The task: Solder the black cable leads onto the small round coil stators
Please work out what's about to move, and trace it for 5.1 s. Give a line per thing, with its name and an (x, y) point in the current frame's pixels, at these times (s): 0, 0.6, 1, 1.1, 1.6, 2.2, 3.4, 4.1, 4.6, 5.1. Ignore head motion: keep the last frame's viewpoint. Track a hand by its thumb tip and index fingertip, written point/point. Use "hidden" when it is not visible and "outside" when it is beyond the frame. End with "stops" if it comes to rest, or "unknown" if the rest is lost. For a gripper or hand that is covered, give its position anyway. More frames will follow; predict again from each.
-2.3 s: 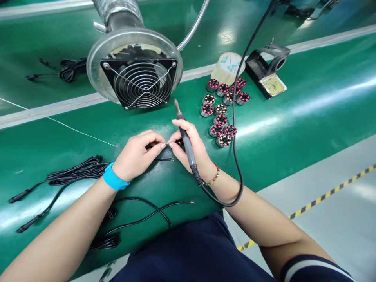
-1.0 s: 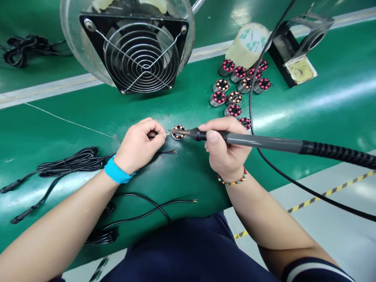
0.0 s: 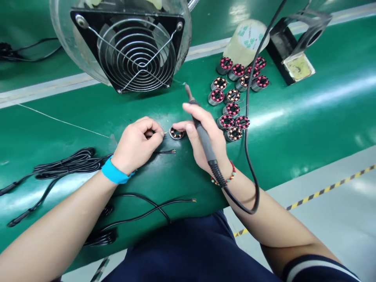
grey soldering iron: (204, 141) (190, 142) (189, 139) (189, 138) (191, 138) (194, 139) (242, 182) (239, 182) (228, 172) (237, 182)
thin silver solder wire: (59, 120) (46, 118) (40, 113) (40, 112) (40, 105) (48, 114) (82, 123) (88, 125) (84, 122) (79, 121)
right hand: (185, 126)/(180, 107) (175, 135)/(168, 114) (173, 136)/(166, 112) (172, 136)/(168, 110) (173, 136)/(170, 110) (180, 139)/(170, 114) (198, 161)/(203, 156) (198, 162)/(202, 156) (194, 151)/(189, 134) (196, 161)/(197, 154)

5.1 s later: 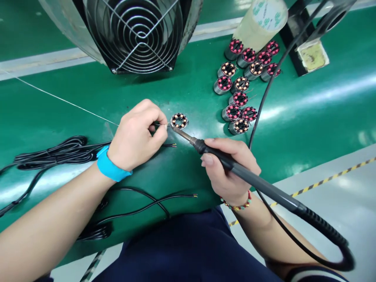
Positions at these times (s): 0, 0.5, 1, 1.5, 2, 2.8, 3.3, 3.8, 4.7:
grey soldering iron: (250, 177) (250, 174) (246, 170) (217, 143) (190, 132) (183, 135) (181, 130) (189, 136) (197, 130)
copper coil stator: (179, 121) (179, 121) (179, 121) (179, 122) (177, 120) (171, 124) (174, 124) (177, 125) (168, 111)
bundled black cable: (53, 151) (55, 150) (55, 150) (53, 150) (52, 151) (45, 161) (35, 166) outside outside
thin silver solder wire: (63, 100) (69, 102) (70, 102) (65, 101) (48, 95) outside hidden hidden hidden
left hand: (161, 124)/(165, 131) (162, 125)/(165, 131) (161, 124)/(165, 131) (162, 124)/(166, 131) (163, 125)/(166, 126) (168, 127)/(165, 128) (170, 133)/(168, 141) (77, 34)/(111, 62) outside
right hand: (202, 153)/(203, 144) (208, 151)/(207, 142) (206, 150)/(208, 137) (190, 128)/(182, 112) (180, 125)/(169, 107) (175, 131)/(165, 105) (173, 123)/(162, 105) (179, 130)/(173, 105) (179, 123)/(178, 107)

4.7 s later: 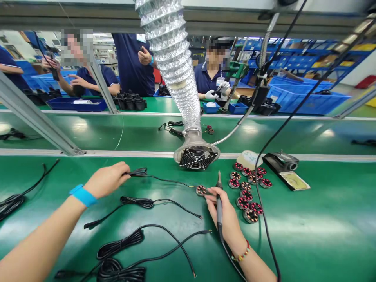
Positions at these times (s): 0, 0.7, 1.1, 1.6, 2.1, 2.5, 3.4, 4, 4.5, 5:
grey soldering iron: (219, 208) (222, 216) (229, 206) (228, 208) (213, 209) (212, 209) (216, 211) (217, 212) stops
copper coil stator: (201, 190) (178, 172) stops
pink coil stator: (234, 184) (234, 184) (234, 184) (212, 196) (204, 201) stops
bundled black cable: (133, 172) (121, 165) stops
thin silver solder wire: (122, 135) (145, 158) (150, 161) (141, 152) (147, 154) (161, 151) (158, 167) stops
left hand: (128, 174)/(126, 177) (208, 203)/(201, 199) (197, 202)/(192, 209) (197, 201)/(194, 208) (197, 202)/(196, 202) (195, 197)/(196, 200) (196, 195)/(196, 197) (195, 190)/(192, 193) (200, 199)/(196, 203) (202, 198)/(194, 202)
right hand: (208, 200)/(208, 190) (209, 208)/(210, 194) (224, 198)/(219, 186) (222, 198)/(217, 189) (203, 206)/(203, 190) (201, 207)/(202, 191) (204, 209)/(205, 191) (205, 212)/(206, 194) (204, 213)/(205, 194) (206, 210)/(208, 192)

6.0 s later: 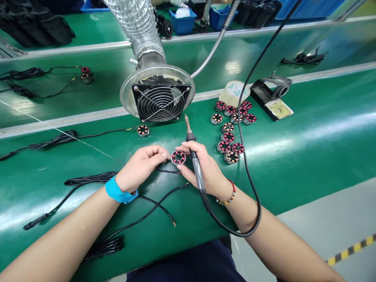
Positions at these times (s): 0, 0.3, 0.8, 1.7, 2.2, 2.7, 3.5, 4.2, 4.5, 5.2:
grey soldering iron: (196, 165) (194, 167) (199, 161) (208, 164) (206, 165) (203, 166) (229, 166) (230, 167) (217, 166) (189, 164)
bundled black cable: (91, 179) (91, 179) (91, 179) (96, 179) (99, 178) (97, 176) (94, 173) stops
thin silver solder wire: (62, 132) (62, 132) (83, 96) (80, 133) (83, 122) (74, 135) (90, 147) (96, 150) (94, 149) (85, 144)
left hand: (170, 153)/(167, 158) (170, 150)/(164, 158) (170, 169)/(169, 172) (174, 161)/(170, 170) (177, 161)/(171, 176) (177, 165)/(173, 169) (169, 159)/(168, 163) stops
right hand: (179, 166)/(180, 145) (178, 169)/(177, 147) (190, 161)/(182, 142) (183, 162)/(189, 140) (182, 162)/(189, 142) (182, 162)/(185, 142) (196, 156)/(196, 155) (196, 158)/(196, 159) (189, 157)/(188, 147) (180, 157)/(171, 145)

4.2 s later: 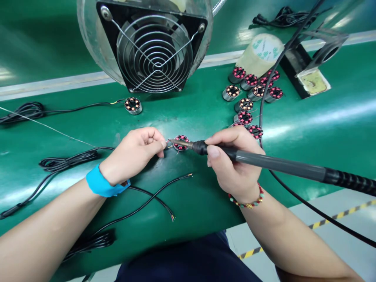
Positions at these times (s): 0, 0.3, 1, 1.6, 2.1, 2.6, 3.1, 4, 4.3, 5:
grey soldering iron: (261, 161) (239, 158) (193, 151) (194, 156) (201, 153) (202, 151) (192, 153) (203, 152) (253, 168) (274, 179)
pink coil stator: (181, 143) (181, 143) (180, 147) (186, 147) (189, 149) (186, 148) (183, 146) (180, 147) (185, 148) (185, 148)
bundled black cable: (69, 161) (68, 161) (54, 167) (54, 171) (52, 171) (56, 167) (59, 167) (63, 168) (68, 165) (71, 164)
thin silver solder wire: (53, 129) (50, 128) (26, 118) (30, 100) (27, 77) (30, 75) (48, 94) (55, 101) (66, 105) (74, 112)
left hand: (166, 143)/(165, 149) (166, 143)/(165, 148) (166, 143)/(163, 146) (168, 147)/(166, 149) (168, 148)/(171, 154) (166, 147)/(168, 154) stops
right hand: (206, 145)/(206, 146) (196, 143)/(195, 128) (182, 141)/(169, 125) (177, 148)/(167, 131) (178, 147)/(173, 125) (183, 147)/(174, 124) (178, 144)/(168, 128) (183, 142)/(175, 121) (206, 145)/(208, 139) (211, 154)/(212, 160)

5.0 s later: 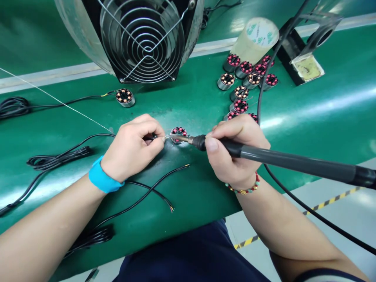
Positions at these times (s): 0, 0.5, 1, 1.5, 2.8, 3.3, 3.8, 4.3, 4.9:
grey soldering iron: (270, 157) (252, 147) (195, 145) (189, 143) (191, 144) (190, 140) (272, 146) (271, 149) (237, 146)
bundled black cable: (60, 158) (60, 158) (56, 159) (49, 165) (49, 162) (52, 162) (60, 160) (64, 158) (63, 157)
thin silver solder wire: (59, 101) (60, 102) (52, 100) (34, 110) (33, 92) (43, 96) (61, 106) (69, 110) (68, 108)
right hand: (207, 139)/(208, 146) (198, 131)/(196, 121) (175, 135)/(165, 120) (177, 137)/(164, 116) (175, 138)/(163, 118) (174, 134)/(164, 112) (211, 134)/(201, 134) (212, 140)/(196, 139) (190, 133)/(185, 113)

